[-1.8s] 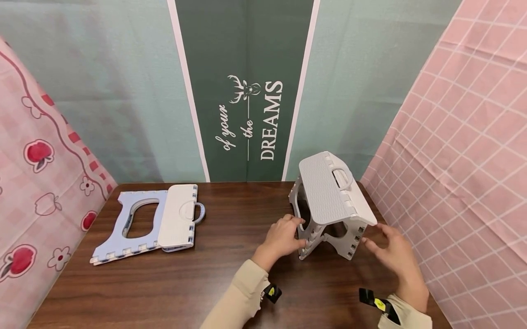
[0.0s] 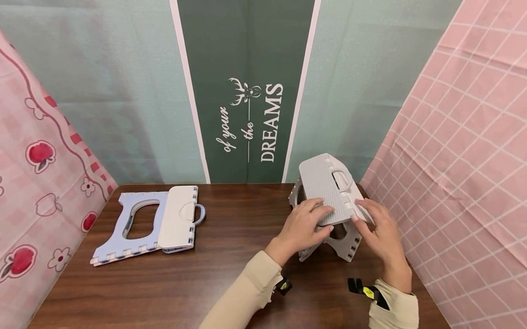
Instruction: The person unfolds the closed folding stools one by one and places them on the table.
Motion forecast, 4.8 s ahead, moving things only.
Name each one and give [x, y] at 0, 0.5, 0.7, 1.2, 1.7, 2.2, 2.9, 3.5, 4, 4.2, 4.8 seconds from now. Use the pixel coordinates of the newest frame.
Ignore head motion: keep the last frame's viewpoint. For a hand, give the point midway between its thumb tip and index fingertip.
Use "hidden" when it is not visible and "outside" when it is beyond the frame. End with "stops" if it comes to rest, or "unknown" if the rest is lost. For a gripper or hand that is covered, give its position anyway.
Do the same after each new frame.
left hand: [339, 221] [342, 221] [342, 221] [340, 221] [338, 221] [338, 222] [338, 226] [314, 224] [287, 218] [278, 218] [267, 223]
right hand: [364, 212] [361, 211] [360, 211] [358, 214] [355, 214] [354, 217] [353, 218] [340, 224] [323, 221] [316, 222] [296, 227]

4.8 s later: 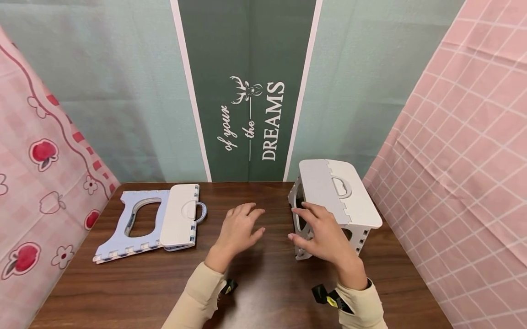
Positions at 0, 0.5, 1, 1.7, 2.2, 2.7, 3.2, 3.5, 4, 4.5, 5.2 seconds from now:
left hand: [268, 222] [258, 223] [248, 225] [222, 226] [201, 229] [192, 233] [177, 235] [168, 237] [158, 240] [150, 241] [128, 244]
right hand: [297, 226] [284, 230] [273, 234] [263, 237] [254, 237] [246, 238] [237, 240] [233, 243] [224, 245] [211, 245] [201, 238]

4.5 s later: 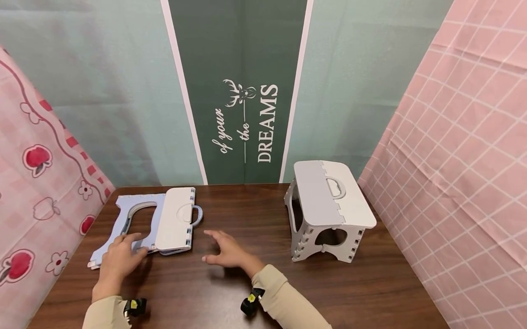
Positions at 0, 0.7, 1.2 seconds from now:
left hand: [144, 244] [123, 248] [117, 250]
right hand: [206, 247] [196, 241] [192, 239]

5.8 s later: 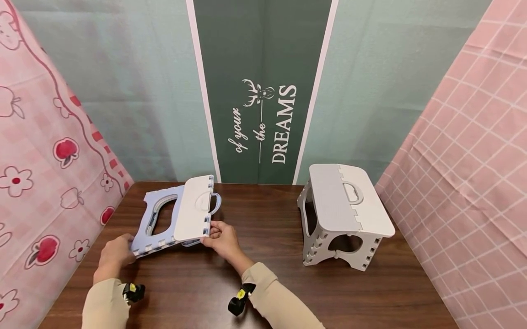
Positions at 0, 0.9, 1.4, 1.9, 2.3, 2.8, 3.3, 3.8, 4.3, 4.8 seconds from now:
blue and white folding stool: [173, 217] [182, 214] [187, 211] [192, 212] [192, 211] [195, 211] [200, 210] [204, 209] [206, 209] [210, 209]
right hand: [207, 234] [213, 231] [217, 224] [221, 225] [220, 225] [222, 225] [225, 225] stops

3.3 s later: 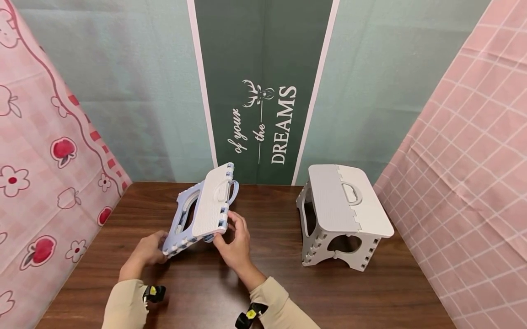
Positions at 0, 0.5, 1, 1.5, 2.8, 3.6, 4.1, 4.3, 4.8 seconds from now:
blue and white folding stool: [200, 210] [204, 210] [206, 209] [210, 209] [218, 205] stops
left hand: [167, 251] [174, 252] [178, 254] [184, 256] [201, 256] [209, 253] [214, 256] stops
right hand: [225, 226] [228, 225] [227, 223] [226, 222] [230, 213] [227, 207] [224, 205] [221, 205] [215, 206]

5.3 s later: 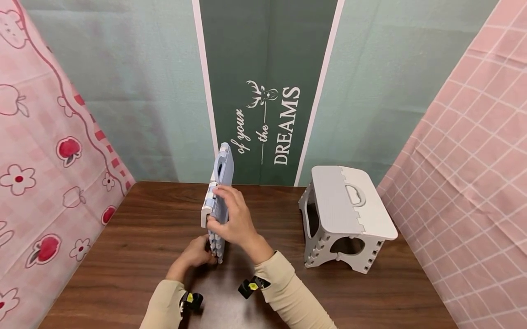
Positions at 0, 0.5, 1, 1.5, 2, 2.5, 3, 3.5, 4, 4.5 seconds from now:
left hand: [217, 257] [218, 243] stops
right hand: [215, 206] [217, 205] [216, 204] [215, 205] [217, 217] [224, 223] [228, 228] [220, 232] stops

